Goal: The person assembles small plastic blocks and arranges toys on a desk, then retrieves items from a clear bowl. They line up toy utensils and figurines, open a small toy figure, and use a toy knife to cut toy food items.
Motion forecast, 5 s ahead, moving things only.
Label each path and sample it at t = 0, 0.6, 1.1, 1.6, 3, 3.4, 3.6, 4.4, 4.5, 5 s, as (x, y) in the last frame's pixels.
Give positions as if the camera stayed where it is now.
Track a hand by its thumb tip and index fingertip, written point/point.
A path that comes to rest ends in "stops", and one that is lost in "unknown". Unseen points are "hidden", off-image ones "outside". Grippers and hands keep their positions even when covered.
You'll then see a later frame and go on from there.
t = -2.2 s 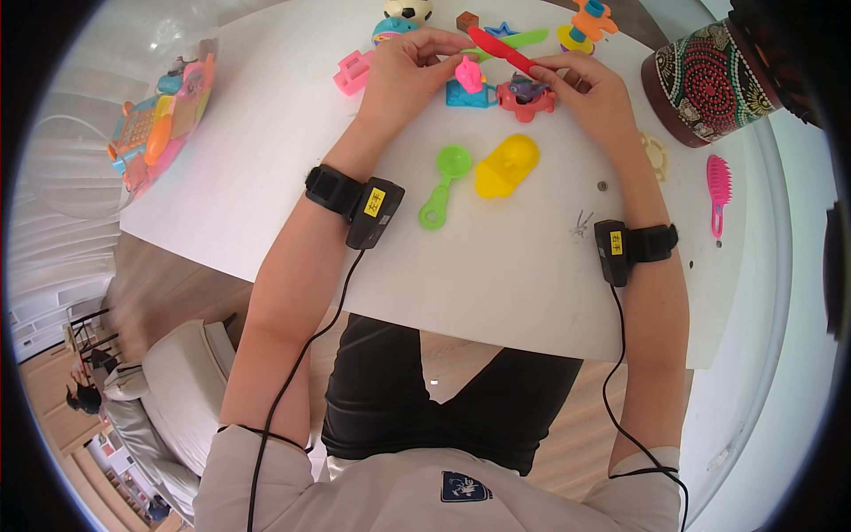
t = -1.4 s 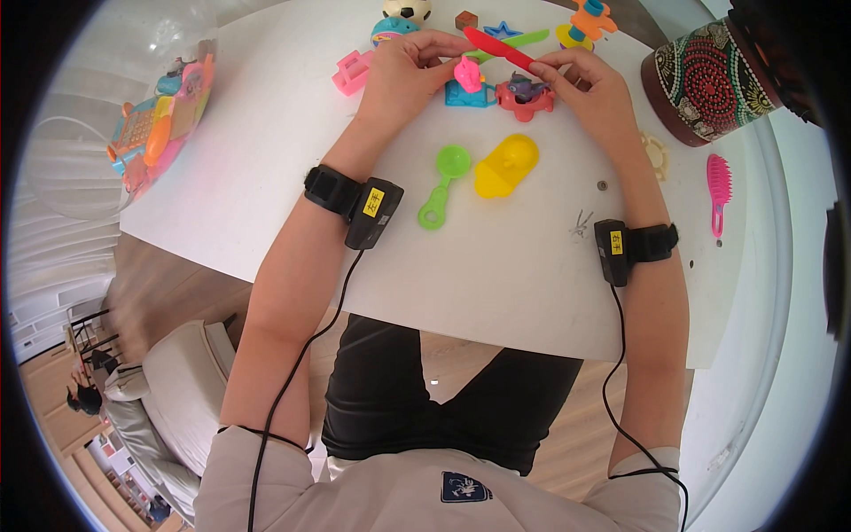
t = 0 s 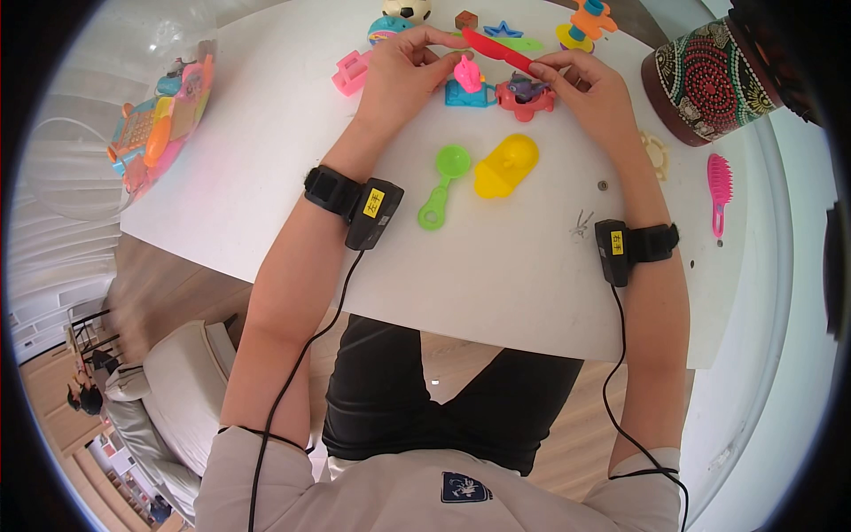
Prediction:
red toy knife: (499, 51) (499, 52) (500, 52) (500, 55) (526, 28) (524, 55) (520, 44) (503, 49) (503, 48) (509, 41)
green toy knife: (505, 45) (505, 47) (505, 47) (506, 48) (474, 9) (461, 4) (449, 2) (463, 10) (463, 11) (469, 16)
left hand: (461, 58)/(464, 48) (461, 55)/(463, 43) (460, 55)/(464, 43) (461, 56)/(465, 43) (456, 41)/(439, 43) (453, 39)/(434, 41) (452, 36)/(433, 42) (457, 36)/(442, 47) (459, 35)/(443, 47) (467, 40)/(446, 55)
right hand: (540, 75)/(533, 64) (540, 75)/(533, 61) (541, 75)/(534, 64) (541, 75)/(534, 63) (562, 52)/(564, 50) (557, 64)/(561, 63) (553, 61)/(554, 56) (540, 68)/(538, 60) (539, 69)/(535, 61) (543, 61)/(546, 55)

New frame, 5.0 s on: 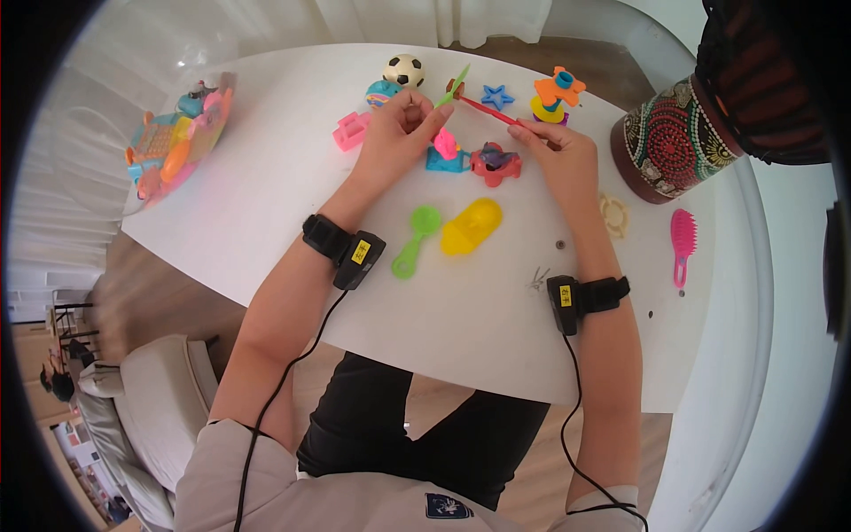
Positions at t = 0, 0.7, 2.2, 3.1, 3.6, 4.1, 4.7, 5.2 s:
green toy knife: (453, 88) (465, 88) (487, 100) (459, 73) (479, 95) (489, 102) stops
left hand: (449, 111)/(431, 122) (441, 108)/(436, 113) (452, 120)/(451, 122) (432, 98)/(438, 102) (444, 112)/(445, 112) (450, 121)/(454, 113) stops

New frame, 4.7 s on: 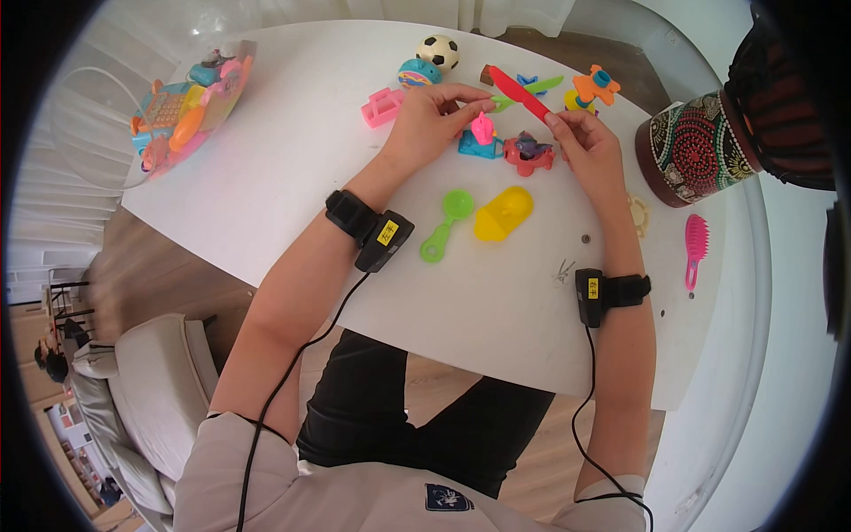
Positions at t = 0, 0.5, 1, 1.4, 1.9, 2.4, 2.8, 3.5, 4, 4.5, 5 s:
red toy knife: (519, 93) (519, 92) (518, 89) (517, 92) (514, 101) (514, 101) (519, 93) (517, 92) (517, 96) (509, 101) (505, 107)
green toy knife: (527, 92) (527, 92) (523, 85) (521, 82) (523, 86) (522, 87) (523, 85) (523, 85) (525, 88) (521, 97) (517, 106)

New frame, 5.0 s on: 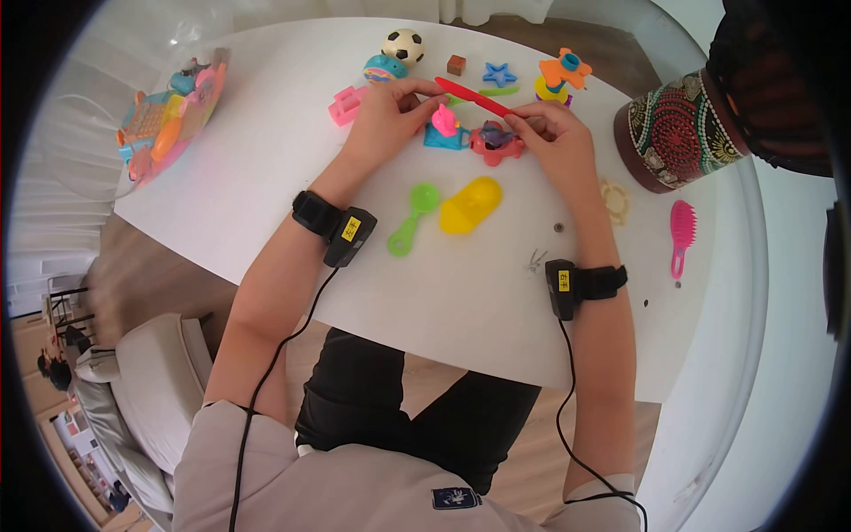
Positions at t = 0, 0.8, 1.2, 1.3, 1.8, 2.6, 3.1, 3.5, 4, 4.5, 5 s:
red toy knife: (472, 96) (480, 102) (485, 95) (487, 96) (486, 94) (484, 90) (489, 91) (484, 89) (473, 95) (466, 88) (464, 87)
green toy knife: (484, 94) (487, 91) (488, 90) (489, 89) (482, 84) (474, 78) (479, 79) (476, 77) (467, 76) (453, 74) (449, 77)
left hand: (439, 103)/(443, 95) (441, 105)/(444, 96) (446, 107)/(453, 95) (447, 107)/(453, 95) (448, 111)/(454, 95) (447, 106)/(452, 90) (447, 105)/(455, 90) (450, 103)/(456, 92) (442, 80)/(451, 79) stops
right hand: (511, 120)/(512, 112) (517, 121)/(518, 112) (518, 113)/(520, 105) (519, 114)/(519, 106) (516, 115)/(517, 109) (519, 111)/(522, 107) (522, 112)/(526, 107) (520, 111)/(522, 106) (525, 107)/(526, 104) (503, 99)/(511, 87) (372, 218)/(369, 175)

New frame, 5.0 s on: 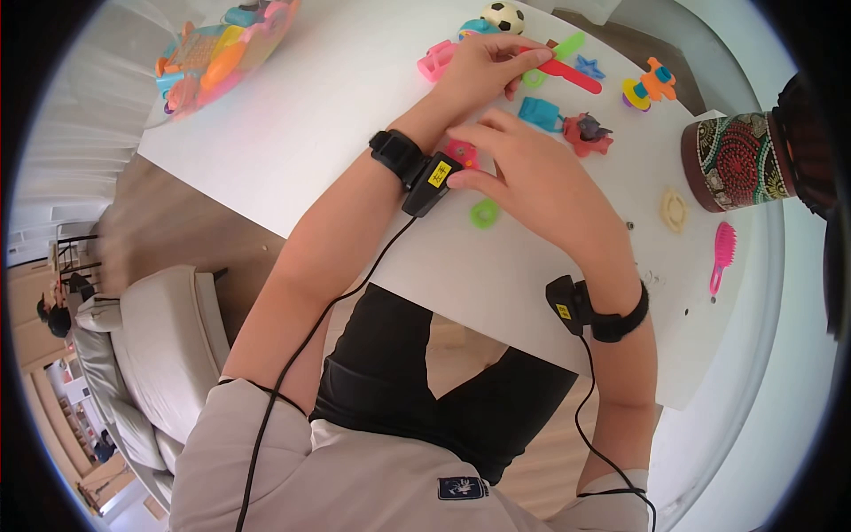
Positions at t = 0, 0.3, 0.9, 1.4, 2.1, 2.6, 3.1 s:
red toy knife: (568, 73) (566, 70) (554, 62) (553, 65) (563, 71) (565, 77) (571, 82)
small pink toy figure: (461, 153) (456, 150) (566, 97) (560, 102) stops
right hand: (467, 183)/(468, 138) (470, 181)/(464, 137) (567, 109)/(572, 80) (560, 116)/(566, 84) (599, 88)/(606, 72) (614, 88)/(619, 77) (617, 59)/(621, 55)

